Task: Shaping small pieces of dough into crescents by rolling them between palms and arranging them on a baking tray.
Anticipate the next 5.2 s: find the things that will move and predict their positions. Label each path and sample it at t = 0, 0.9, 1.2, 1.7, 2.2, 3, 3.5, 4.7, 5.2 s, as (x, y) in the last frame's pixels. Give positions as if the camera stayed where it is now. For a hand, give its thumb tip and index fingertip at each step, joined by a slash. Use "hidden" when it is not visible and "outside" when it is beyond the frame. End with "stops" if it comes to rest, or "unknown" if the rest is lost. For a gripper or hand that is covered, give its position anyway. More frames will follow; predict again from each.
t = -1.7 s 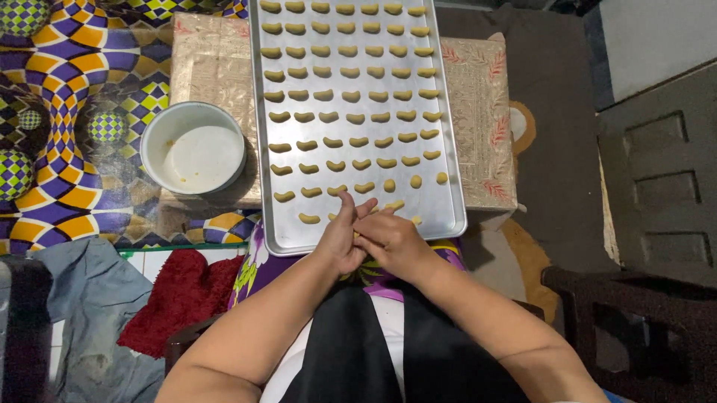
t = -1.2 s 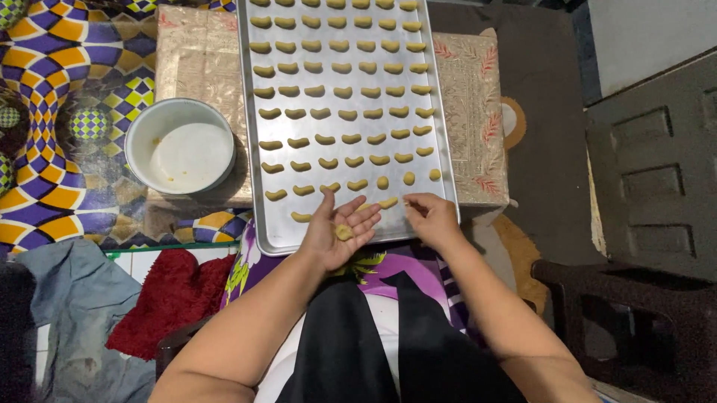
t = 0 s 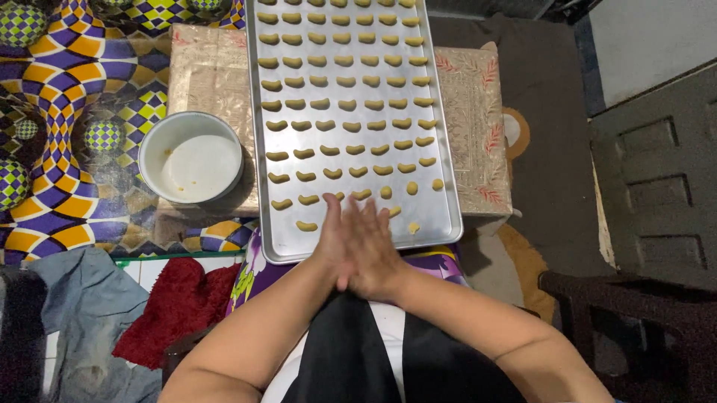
left hand: (325, 196)/(376, 208) (321, 195)/(383, 208) (316, 195)/(370, 187) (316, 197)/(369, 183) (311, 195)/(364, 182) (312, 194)/(380, 196) (319, 199)/(353, 208) (309, 197)/(372, 206) (287, 206)/(355, 212)
right hand: (338, 278)/(345, 204) (348, 226)/(373, 177) (337, 233)/(370, 180) (343, 236)/(381, 171) (336, 262)/(363, 188) (340, 239)/(343, 181) (324, 272)/(347, 191) (323, 284)/(342, 205) (309, 236)/(331, 179)

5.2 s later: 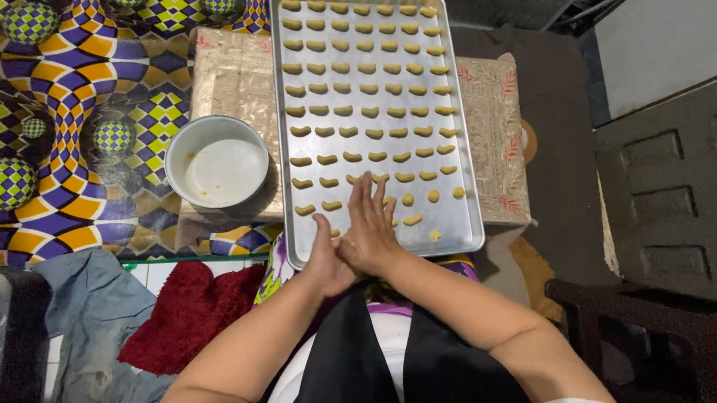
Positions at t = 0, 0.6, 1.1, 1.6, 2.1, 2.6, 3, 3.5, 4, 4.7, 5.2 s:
left hand: (307, 215)/(373, 221) (311, 207)/(355, 210) (305, 203)/(376, 209) (314, 204)/(377, 211) (307, 204)/(363, 207) (305, 203)/(362, 208) (302, 201)/(361, 204) (304, 204)/(364, 212) (307, 205)/(374, 209) (301, 201)/(368, 203) (316, 203)/(370, 202)
right hand: (329, 245)/(351, 188) (317, 287)/(324, 215) (339, 235)/(354, 185) (332, 247)/(352, 186) (316, 293)/(328, 219) (325, 278)/(334, 212) (325, 289)/(328, 218) (334, 242)/(350, 193) (342, 237)/(352, 187) (329, 260)/(342, 197) (332, 245)/(350, 182)

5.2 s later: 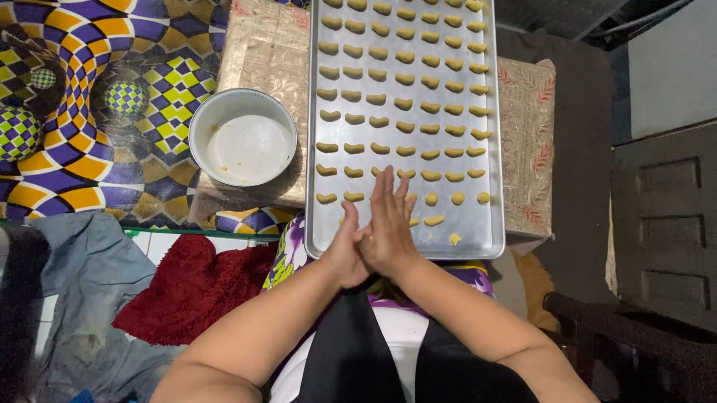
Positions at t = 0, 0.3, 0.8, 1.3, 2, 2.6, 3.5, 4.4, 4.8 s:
small yellow dough piece: (369, 237) (362, 247) hidden hidden (371, 236) hidden hidden (359, 255) (363, 247)
left hand: (337, 196)/(389, 200) (322, 194)/(386, 205) (328, 197)/(393, 205) (330, 201)/(386, 208) (323, 194)/(383, 190) (333, 192)/(381, 196) (329, 194)/(378, 197) (320, 198)/(379, 204) (330, 251)/(356, 213)
right hand: (349, 241)/(374, 178) (346, 253)/(364, 196) (359, 228)/(383, 178) (347, 253)/(370, 189) (351, 236)/(378, 186) (340, 273)/(360, 198) (332, 274)/(348, 204) (340, 264)/(354, 201) (345, 251)/(361, 196)

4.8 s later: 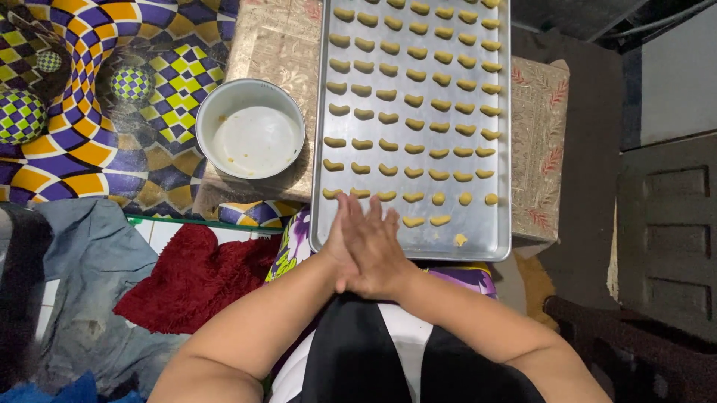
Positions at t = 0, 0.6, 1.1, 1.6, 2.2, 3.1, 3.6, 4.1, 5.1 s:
small yellow dough piece: (367, 244) (375, 230) (371, 234) (367, 238) hidden hidden hidden (366, 242) (374, 236)
left hand: (334, 247)/(362, 209) (325, 190)/(390, 196) (334, 192)/(394, 204) (334, 196)/(382, 199) (329, 189)/(377, 188) (326, 188)/(379, 191) (327, 190)/(381, 193) (327, 188)/(390, 197) (331, 190)/(390, 198)
right hand: (348, 246)/(366, 191) (359, 235)/(381, 175) (357, 239)/(384, 171) (351, 248)/(373, 180) (338, 275)/(354, 201) (340, 280)/(354, 202) (343, 271)/(358, 199) (350, 266)/(365, 192) (359, 238)/(377, 180)

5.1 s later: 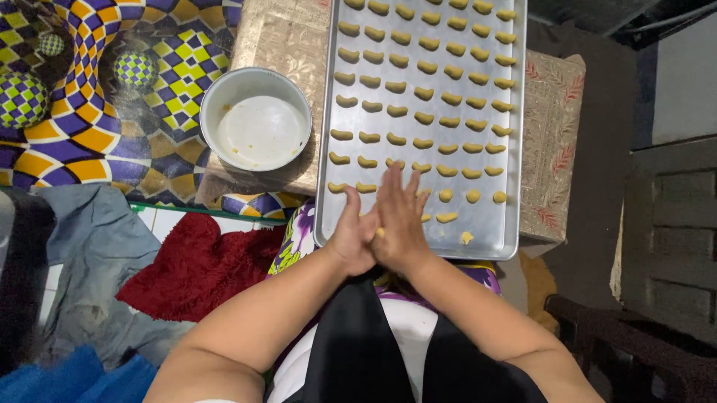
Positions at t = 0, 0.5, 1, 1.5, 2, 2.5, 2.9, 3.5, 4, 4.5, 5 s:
left hand: (337, 184)/(397, 194) (341, 187)/(401, 194) (344, 188)/(406, 204) (346, 184)/(404, 196) (345, 199)/(390, 209) (337, 182)/(393, 190) (343, 186)/(396, 196) (344, 181)/(389, 189) (343, 181)/(392, 190) (340, 182)/(389, 188) (339, 182)/(396, 189)
right hand: (365, 234)/(384, 175) (368, 226)/(393, 168) (362, 234)/(390, 169) (361, 245)/(387, 171) (349, 254)/(375, 181) (345, 249)/(368, 187) (355, 243)/(380, 177) (345, 279)/(362, 194) (349, 270)/(366, 191) (350, 273)/(369, 193) (355, 251)/(377, 187)

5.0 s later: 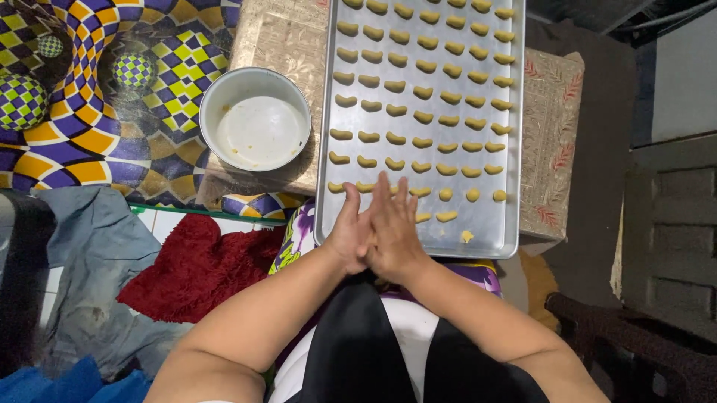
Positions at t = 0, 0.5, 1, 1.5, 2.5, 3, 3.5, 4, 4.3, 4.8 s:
left hand: (339, 180)/(396, 187) (337, 177)/(392, 188) (339, 186)/(387, 195) (343, 177)/(399, 185) (347, 181)/(397, 192) (338, 184)/(392, 190) (347, 176)/(393, 181) (346, 179)/(391, 187) (345, 183)/(397, 191) (349, 187)/(401, 202)
right hand: (356, 249)/(377, 184) (358, 250)/(379, 180) (362, 236)/(389, 172) (367, 231)/(395, 170) (365, 228)/(388, 166) (355, 250)/(373, 179) (351, 261)/(368, 186) (346, 264)/(368, 187) (361, 240)/(389, 169) (352, 255)/(379, 175)

